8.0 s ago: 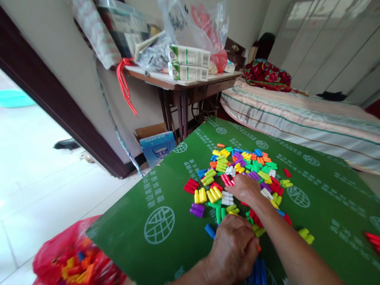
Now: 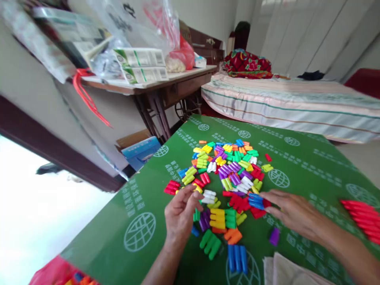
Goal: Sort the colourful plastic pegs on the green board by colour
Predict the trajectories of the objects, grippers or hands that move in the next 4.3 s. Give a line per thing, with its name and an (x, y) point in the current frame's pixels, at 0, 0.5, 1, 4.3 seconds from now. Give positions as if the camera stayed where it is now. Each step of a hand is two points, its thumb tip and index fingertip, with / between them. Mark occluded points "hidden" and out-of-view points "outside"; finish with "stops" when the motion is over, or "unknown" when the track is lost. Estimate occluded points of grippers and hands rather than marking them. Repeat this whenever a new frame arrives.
left hand: (197, 193)/(195, 189) (172, 186)/(168, 179) (196, 196)/(197, 191) (196, 188)/(193, 184)
right hand: (267, 208)/(257, 199) (237, 200)/(232, 195) (204, 185)/(206, 187) unknown

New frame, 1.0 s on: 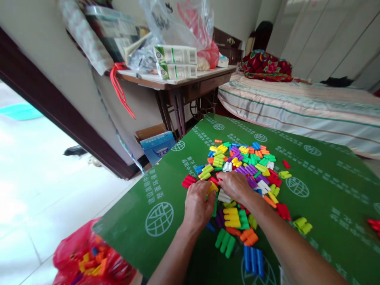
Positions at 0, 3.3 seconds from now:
left hand: (213, 191)/(215, 186) (214, 183)/(210, 179)

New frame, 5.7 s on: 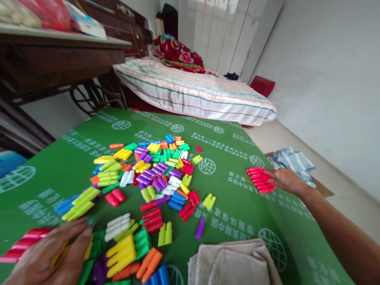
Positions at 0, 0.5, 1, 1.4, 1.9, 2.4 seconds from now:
red three-prong peg block: (152, 219) (152, 219) (152, 219) (152, 219) (152, 219) (155, 229)

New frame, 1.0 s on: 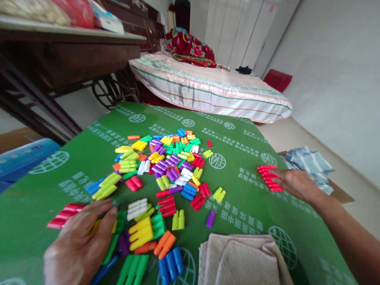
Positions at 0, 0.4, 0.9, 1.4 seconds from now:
left hand: (117, 212)/(116, 205) (115, 217)/(116, 212) (106, 223)/(111, 215) (106, 224)/(110, 218)
right hand: (275, 179)/(273, 177) (215, 206)/(212, 206) (176, 248)/(174, 256) (171, 233)/(175, 232)

